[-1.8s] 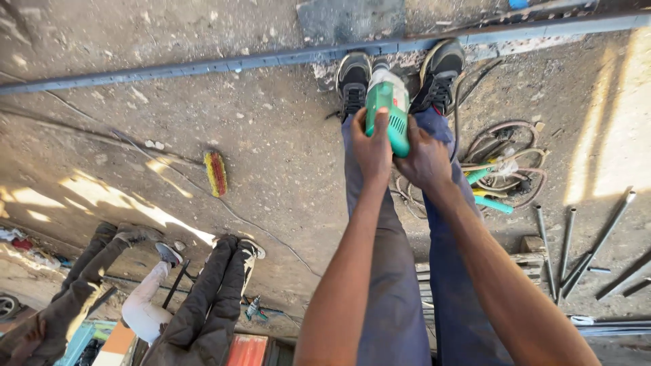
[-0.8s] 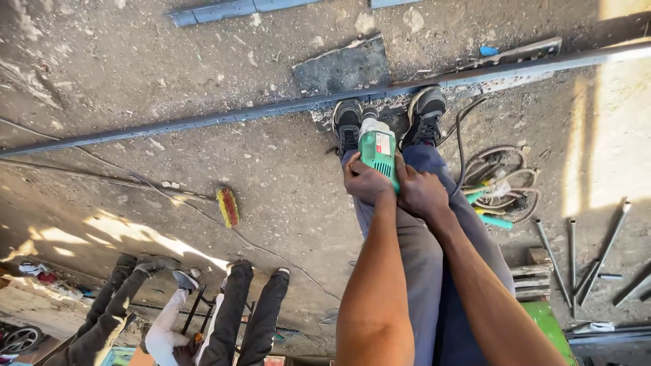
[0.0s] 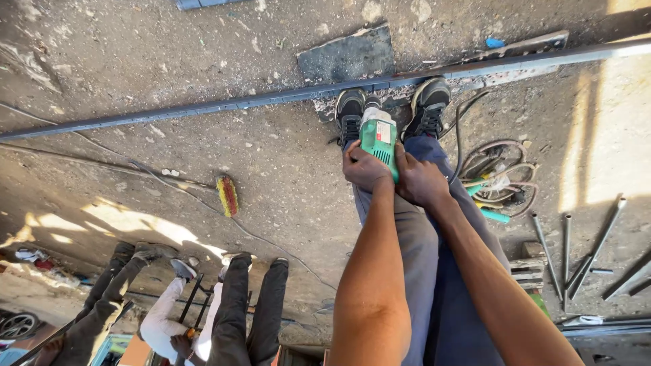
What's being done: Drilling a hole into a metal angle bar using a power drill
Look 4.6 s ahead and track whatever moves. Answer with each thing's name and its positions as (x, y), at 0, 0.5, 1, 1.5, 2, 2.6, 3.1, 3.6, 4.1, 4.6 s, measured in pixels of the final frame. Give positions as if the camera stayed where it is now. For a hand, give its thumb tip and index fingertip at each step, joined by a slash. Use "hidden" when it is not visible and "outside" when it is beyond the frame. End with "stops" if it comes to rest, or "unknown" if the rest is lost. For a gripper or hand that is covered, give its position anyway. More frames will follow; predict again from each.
green power drill: (379, 138) (376, 141) (369, 141) (365, 141) (367, 140) (369, 140) (366, 143) (374, 140) stops
left hand: (353, 151)/(360, 141) (351, 156)/(358, 145) (344, 155)/(350, 143) (341, 157)/(347, 144) (342, 154)/(348, 141) (342, 153)/(348, 142) (338, 151)/(345, 149) (348, 150)/(355, 144) stops
right hand: (399, 184)/(399, 145) (400, 183)/(395, 144) (392, 183)/(387, 144) (388, 182)/(381, 145) (388, 181)/(384, 143) (389, 179)/(385, 141) (387, 183)/(381, 147) (397, 183)/(392, 147) stops

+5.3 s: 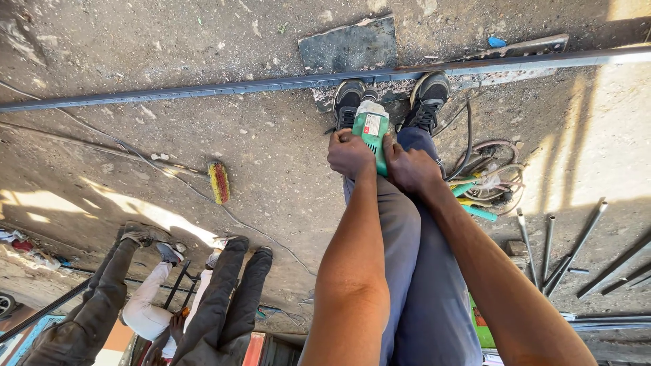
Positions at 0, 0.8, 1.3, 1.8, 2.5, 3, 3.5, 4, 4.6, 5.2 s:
left hand: (343, 140)/(351, 132) (343, 140)/(350, 133) (345, 139)/(351, 132) (345, 138)/(352, 131) (345, 137)/(352, 129) (346, 137)/(352, 129) (346, 145)/(352, 138) (346, 153)/(353, 146) stops
right hand: (391, 171)/(387, 135) (393, 170)/(388, 133) (395, 170)/(389, 134) (395, 167)/(389, 132) (396, 165)/(390, 128) (395, 162)/(391, 128) (403, 160)/(393, 134) (400, 165)/(389, 140) stops

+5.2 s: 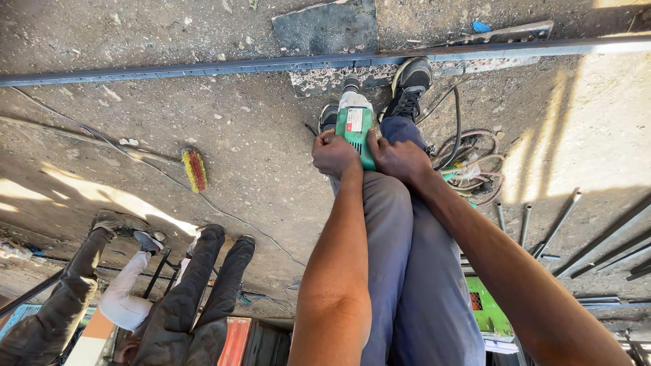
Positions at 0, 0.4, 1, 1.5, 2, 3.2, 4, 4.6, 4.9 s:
green power drill: (354, 123) (353, 123) (353, 121) (353, 121) (353, 123) (361, 124) (390, 125) (392, 127) (397, 129)
left hand: (326, 140)/(333, 132) (325, 138)/(332, 130) (325, 136)/(331, 127) (324, 137)/(330, 128) (323, 138)/(330, 129) (332, 116)/(340, 115) (366, 118)/(374, 118) (381, 122)/(365, 123) (395, 123)/(366, 117)
right hand: (380, 157)/(372, 130) (379, 157)/(371, 130) (381, 154)/(370, 127) (380, 151)/(369, 127) (379, 150)/(368, 127) (371, 173)/(377, 132) (393, 173)/(404, 134) (411, 172)/(411, 132) (405, 179)/(415, 141)

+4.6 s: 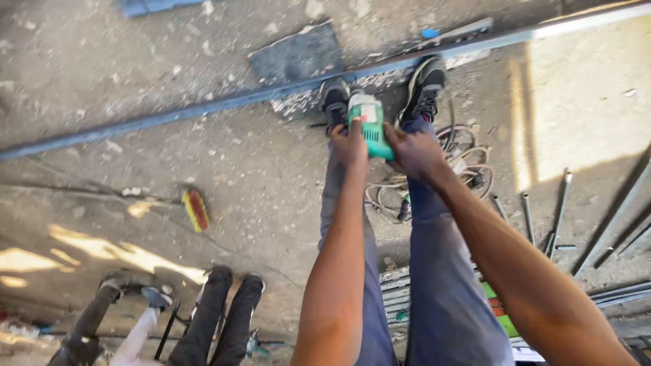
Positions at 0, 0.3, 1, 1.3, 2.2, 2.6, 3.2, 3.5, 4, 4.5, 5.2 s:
green power drill: (368, 124) (372, 125) (374, 123) (375, 118) (377, 114) (376, 111) stops
left hand: (358, 121)/(344, 126) (369, 118)/(344, 120) (363, 118)/(362, 111) (365, 117)/(369, 109) (354, 125)/(363, 114) (351, 123)/(360, 110) stops

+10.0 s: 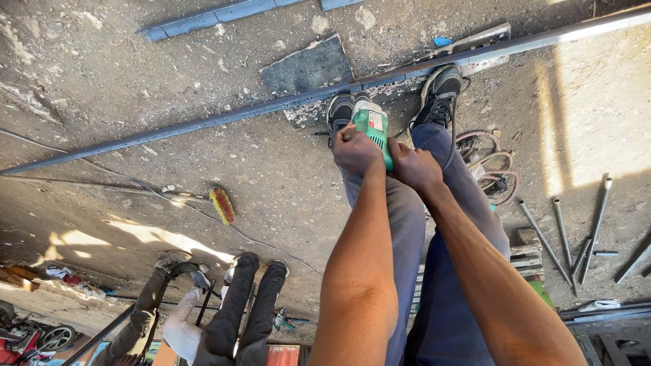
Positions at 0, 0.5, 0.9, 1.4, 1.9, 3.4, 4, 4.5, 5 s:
green power drill: (371, 128) (369, 130) (368, 130) (383, 152) (413, 155) (410, 130) (404, 125) (403, 141) (408, 135)
left hand: (348, 138)/(355, 127) (346, 139)/(353, 128) (344, 139)/(352, 129) (367, 142)/(374, 140) (422, 141)/(399, 130) (417, 121)/(387, 113) (407, 116)/(383, 112) (402, 137)/(383, 127) (411, 130)/(387, 118)
right hand: (392, 175)/(389, 141) (394, 174)/(390, 143) (390, 171)/(388, 143) (388, 194)/(398, 163) (418, 194)/(428, 165) (419, 171)/(430, 141) (421, 166)/(427, 135) (417, 184)/(421, 150) (417, 178)/(427, 148)

